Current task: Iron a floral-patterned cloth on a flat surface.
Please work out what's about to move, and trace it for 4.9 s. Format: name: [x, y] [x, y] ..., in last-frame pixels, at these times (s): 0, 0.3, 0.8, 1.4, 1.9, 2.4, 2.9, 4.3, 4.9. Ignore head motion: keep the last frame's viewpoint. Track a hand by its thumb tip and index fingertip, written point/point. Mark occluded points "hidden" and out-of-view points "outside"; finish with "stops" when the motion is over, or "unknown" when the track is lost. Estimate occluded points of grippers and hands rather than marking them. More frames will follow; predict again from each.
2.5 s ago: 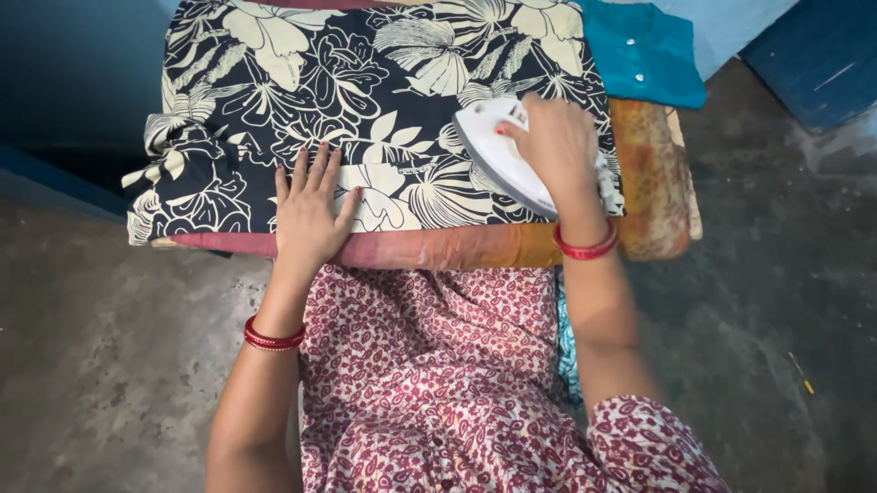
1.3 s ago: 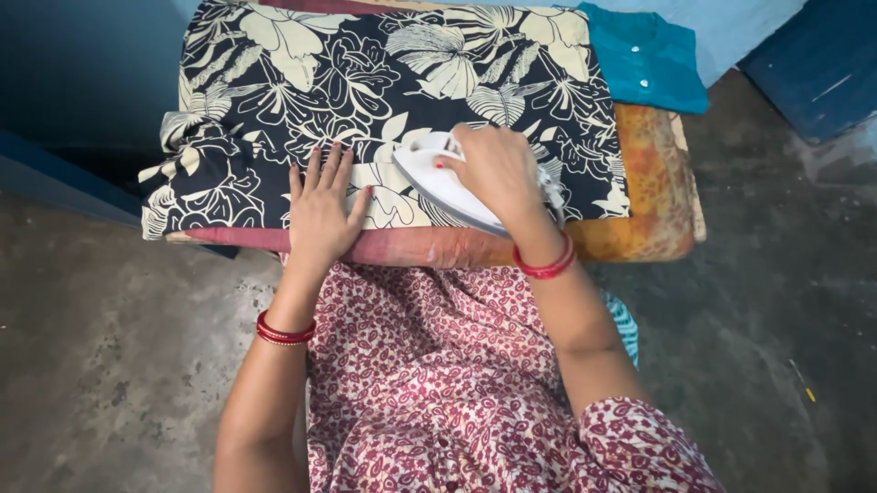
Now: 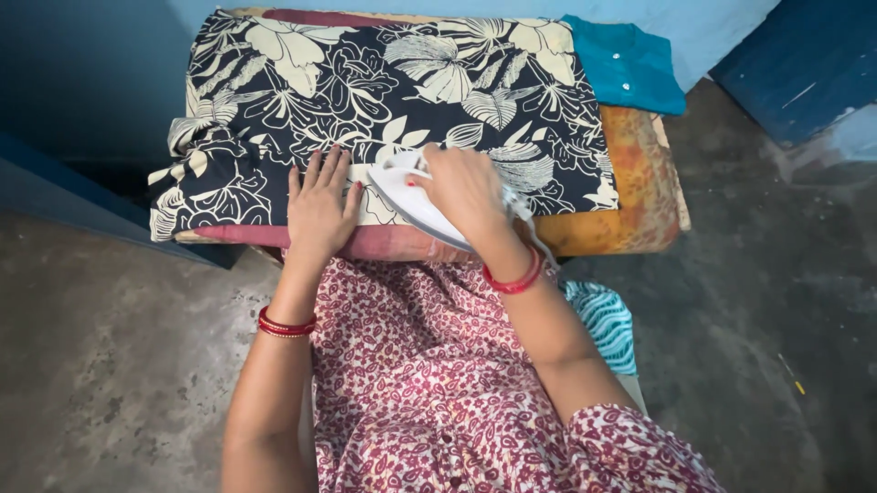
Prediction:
white electric iron: [436, 199] [407, 167] [416, 194] [406, 188] [379, 159] [379, 165] [397, 176] [435, 160] [445, 180]
left hand: [358, 185]/[345, 151] [332, 177]/[313, 145] [326, 176]/[310, 145] [314, 168]/[275, 130] [307, 164]/[267, 128] [332, 168]/[321, 153] [412, 153]/[352, 108] [465, 126]/[454, 106] [473, 151]/[467, 125]
right hand: [406, 180]/[436, 165] [372, 147]/[400, 133] [385, 180]/[410, 165] [373, 170]/[401, 153] [363, 145]/[362, 90] [500, 236]/[507, 223] [399, 329]/[373, 286] [544, 158]/[561, 129] [544, 157]/[561, 130]

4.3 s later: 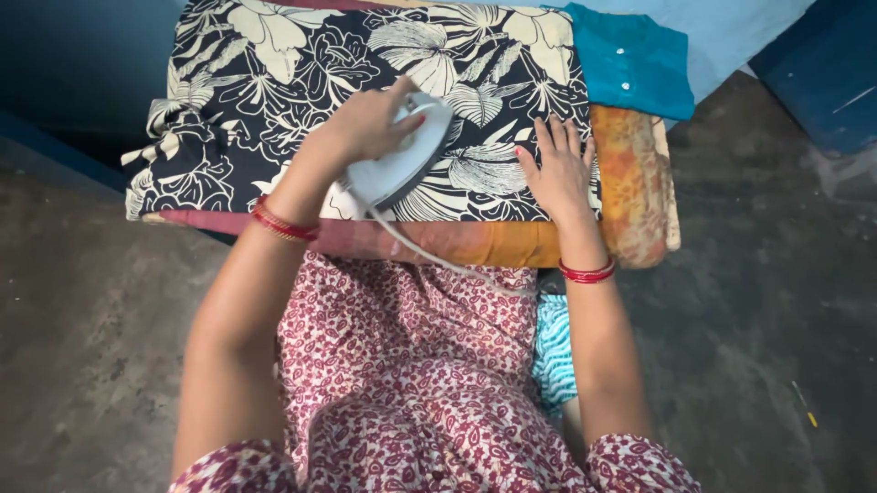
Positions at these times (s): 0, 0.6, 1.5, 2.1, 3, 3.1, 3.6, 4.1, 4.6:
white electric iron: [395, 153] [401, 175] [360, 202] [429, 173] [364, 214] [354, 215] [358, 142] [352, 167] [354, 205]
left hand: [422, 118]/[414, 95] [427, 146]/[425, 117] [382, 180]/[385, 145] [461, 143]/[457, 115] [376, 182]/[359, 143] [365, 193]/[347, 149] [362, 99]/[342, 66] [361, 125]/[345, 92] [363, 166]/[349, 130]

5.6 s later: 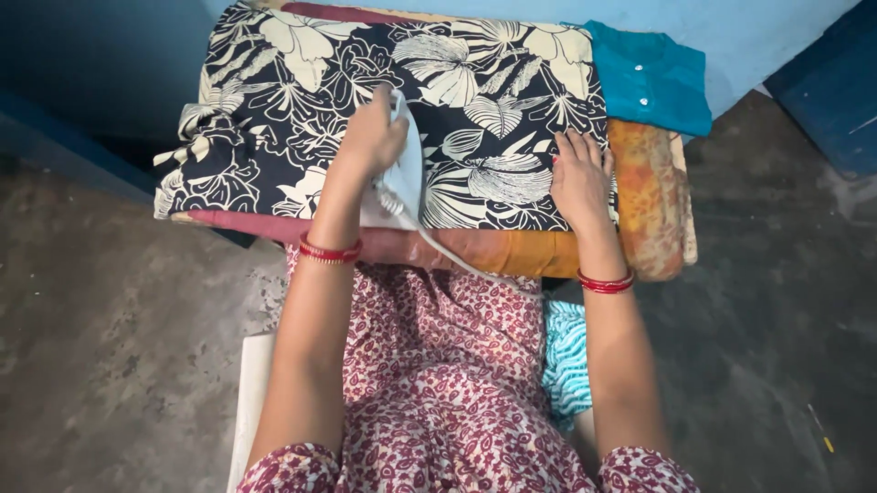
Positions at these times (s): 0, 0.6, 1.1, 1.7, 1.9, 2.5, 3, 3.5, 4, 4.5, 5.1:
white electric iron: [392, 163] [384, 190] [396, 126] [382, 194] [381, 212] [396, 151] [394, 164] [391, 204] [402, 138] [400, 156] [403, 186]
left hand: [400, 118]/[384, 88] [394, 150]/[381, 120] [398, 76]/[380, 55] [391, 155]/[381, 123] [392, 174]/[382, 139] [404, 105]/[388, 72] [402, 122]/[385, 87] [399, 163]/[382, 125] [405, 87]/[385, 60] [410, 107]/[399, 82] [413, 140]/[405, 116]

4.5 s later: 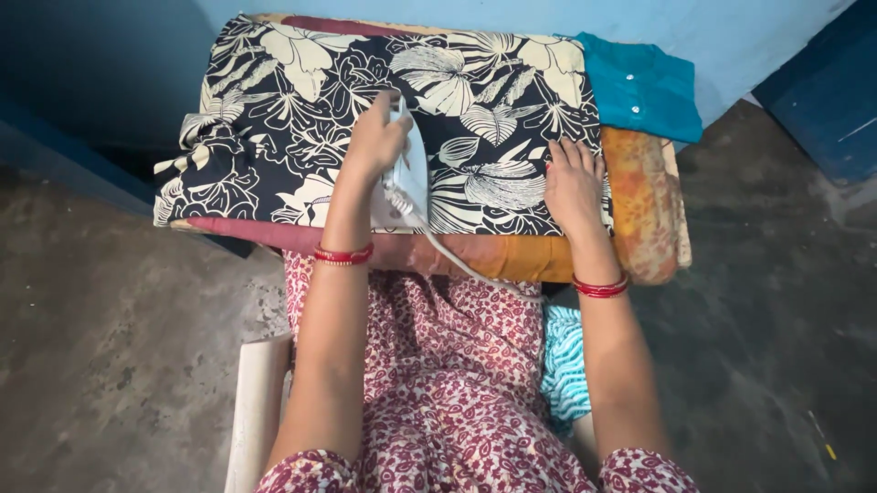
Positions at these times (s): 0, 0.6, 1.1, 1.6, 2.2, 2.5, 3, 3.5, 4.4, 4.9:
white electric iron: [399, 164] [401, 193] [409, 156] [403, 187] [410, 183] [424, 154] [422, 174] [440, 186] [480, 178] [497, 184]
left hand: [408, 117]/[397, 94] [410, 148]/[403, 126] [416, 108]/[406, 90] [413, 144]/[403, 124] [423, 138]/[415, 123] [434, 105]/[424, 95] [433, 130]/[422, 111] [457, 140]/[449, 124] [489, 138]/[462, 115] [419, 175]/[416, 151]
right hand: [551, 167]/[555, 142] [548, 171]/[554, 145] [548, 170]/[554, 144] [549, 167]/[555, 142] [549, 172]/[554, 145] [547, 173]/[553, 147] [548, 169]/[553, 145] [547, 170]/[552, 146] [591, 149]/[585, 136] [491, 167]/[498, 134]

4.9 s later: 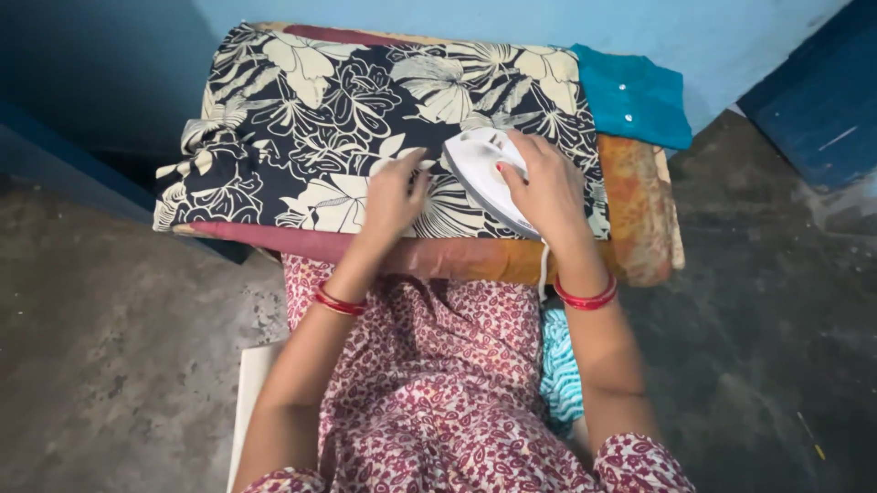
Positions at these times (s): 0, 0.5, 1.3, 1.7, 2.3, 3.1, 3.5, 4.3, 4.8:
white electric iron: [508, 181] [494, 155] [488, 197] [474, 191] [456, 137] [462, 185] [438, 142] [406, 206] [363, 159]
left hand: [426, 174]/[422, 151] [401, 181]/[388, 147] [393, 178]/[379, 145] [392, 177]/[378, 145] [391, 177]/[378, 145] [390, 178]/[375, 148] [387, 176]/[374, 147] [337, 172]/[328, 137] [302, 176]/[295, 144]
right hand: [502, 164]/[509, 131] [488, 124]/[506, 122] [461, 171]/[494, 169] [449, 165]/[486, 157] [434, 113]/[464, 104] [442, 162]/[427, 135] [412, 98]/[412, 83] [373, 167]/[374, 147] [327, 112]/[335, 96]

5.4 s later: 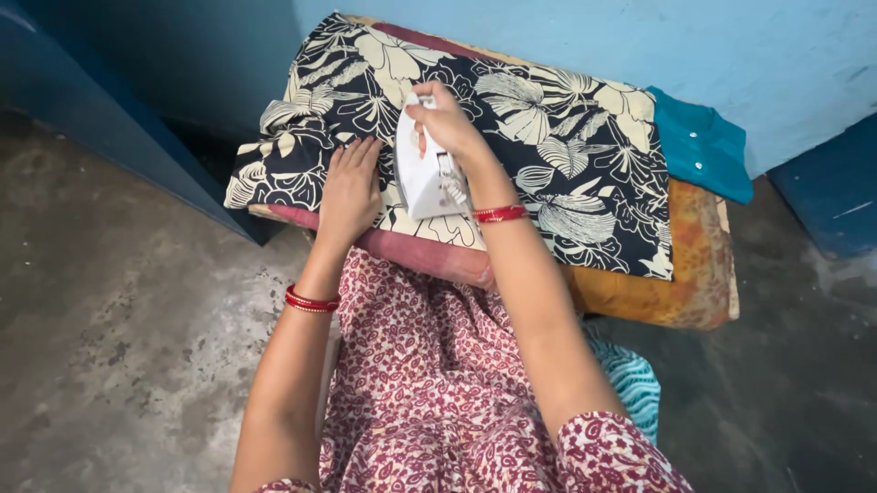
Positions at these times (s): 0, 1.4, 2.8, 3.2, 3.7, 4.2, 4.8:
white electric iron: [428, 159] [402, 149] [403, 161] [482, 215] [491, 184] [485, 165] [570, 223]
left hand: [374, 171]/[376, 139] [335, 161]/[336, 130] [348, 159]/[348, 138] [381, 177]/[366, 143] [384, 178]/[368, 143] [384, 179]/[369, 144] [385, 180]/[377, 156]
right hand: [408, 107]/[413, 94] [378, 100]/[378, 83] [379, 115]/[376, 98] [466, 179]/[464, 165] [477, 146]/[477, 131] [474, 121]/[476, 107] [560, 204]/[563, 181]

